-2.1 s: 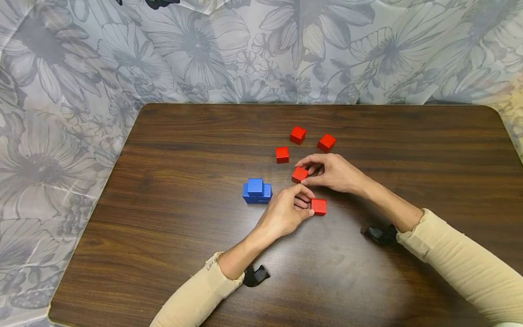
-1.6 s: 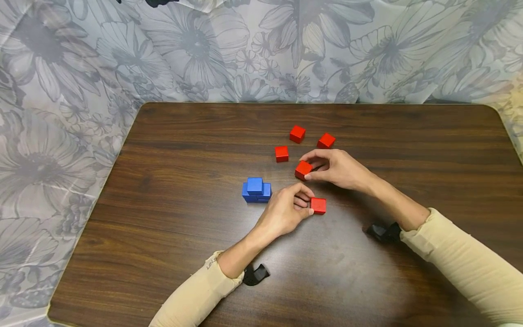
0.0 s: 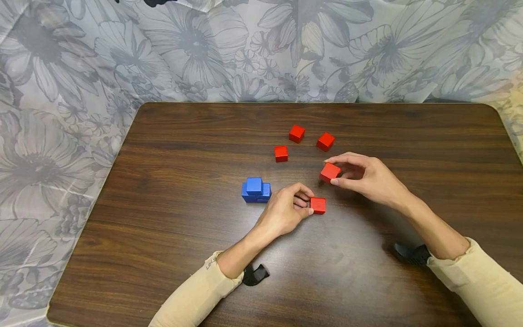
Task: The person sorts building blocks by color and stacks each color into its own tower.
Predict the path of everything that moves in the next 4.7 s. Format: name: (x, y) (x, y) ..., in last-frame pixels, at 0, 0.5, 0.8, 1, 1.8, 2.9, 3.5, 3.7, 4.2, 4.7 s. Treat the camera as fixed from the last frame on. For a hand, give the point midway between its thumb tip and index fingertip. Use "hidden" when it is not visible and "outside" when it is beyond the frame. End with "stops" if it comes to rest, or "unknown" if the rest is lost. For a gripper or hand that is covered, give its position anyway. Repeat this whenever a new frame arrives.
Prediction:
red cube block: (330, 173) (335, 181) (338, 185) (339, 189) (337, 198) (334, 202) stops
right hand: (337, 173) (342, 181) (346, 186) (347, 190) (344, 200) (344, 203) (343, 204) (342, 204) (343, 190) (343, 172)

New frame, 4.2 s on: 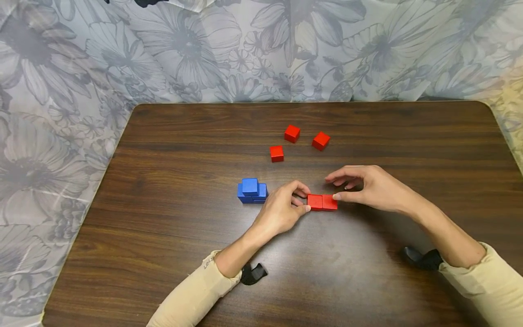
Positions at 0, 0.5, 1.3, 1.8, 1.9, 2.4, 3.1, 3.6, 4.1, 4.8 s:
red cube block: (321, 141) (321, 141) (321, 141) (321, 141) (321, 141) (321, 142) (324, 144) (327, 146) (329, 156) (330, 168)
right hand: (338, 189) (338, 172) (337, 138) (332, 137) (331, 138) (330, 140) (333, 142) (338, 146) (341, 157) (341, 171)

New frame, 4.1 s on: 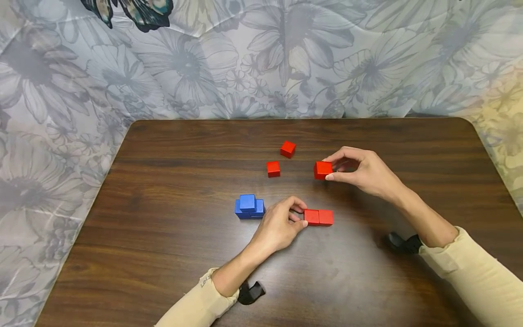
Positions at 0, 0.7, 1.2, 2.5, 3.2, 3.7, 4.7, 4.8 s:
red cube block: (324, 171) (324, 182) (321, 196) (315, 213) stops
right hand: (335, 171) (335, 185) (332, 200) (325, 216) (325, 217) (325, 218) (326, 205) (326, 202)

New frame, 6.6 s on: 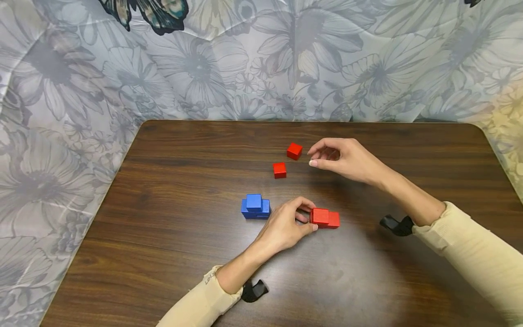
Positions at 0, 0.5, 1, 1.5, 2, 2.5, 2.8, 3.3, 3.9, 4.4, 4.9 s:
red cube block: (279, 171) (279, 171) (279, 171) (279, 171) (280, 170) (279, 171) (279, 169) (284, 167) (299, 170) (311, 173) (319, 178)
right hand: (318, 160) (311, 159) (301, 161) (292, 167) (288, 170) (286, 171) (287, 168) (293, 167) (308, 170) (321, 175) (329, 180)

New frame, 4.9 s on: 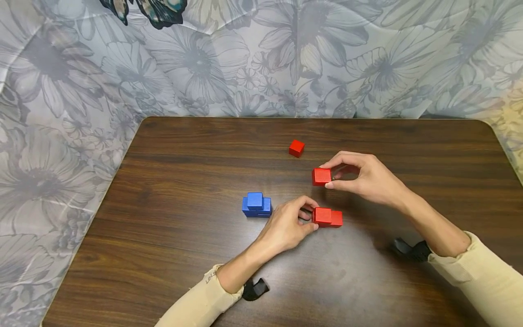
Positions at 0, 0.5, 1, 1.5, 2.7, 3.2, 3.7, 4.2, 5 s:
red cube block: (321, 177) (334, 182) (342, 187) (342, 202) (339, 213) stops
right hand: (332, 179) (346, 185) (354, 190) (353, 207) (349, 218) (349, 220) (347, 219) (348, 209) (340, 182)

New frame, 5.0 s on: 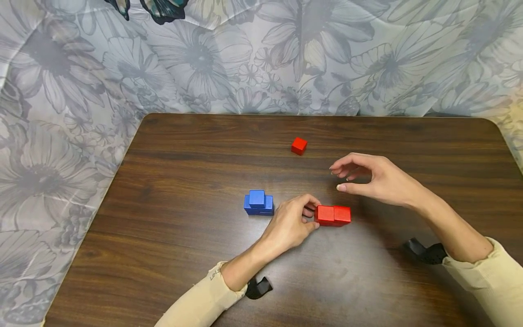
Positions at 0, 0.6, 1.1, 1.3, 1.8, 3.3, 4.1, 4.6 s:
right hand: (343, 181) (334, 160) (327, 153) (324, 150) (318, 143) (305, 146) (305, 144) (310, 143)

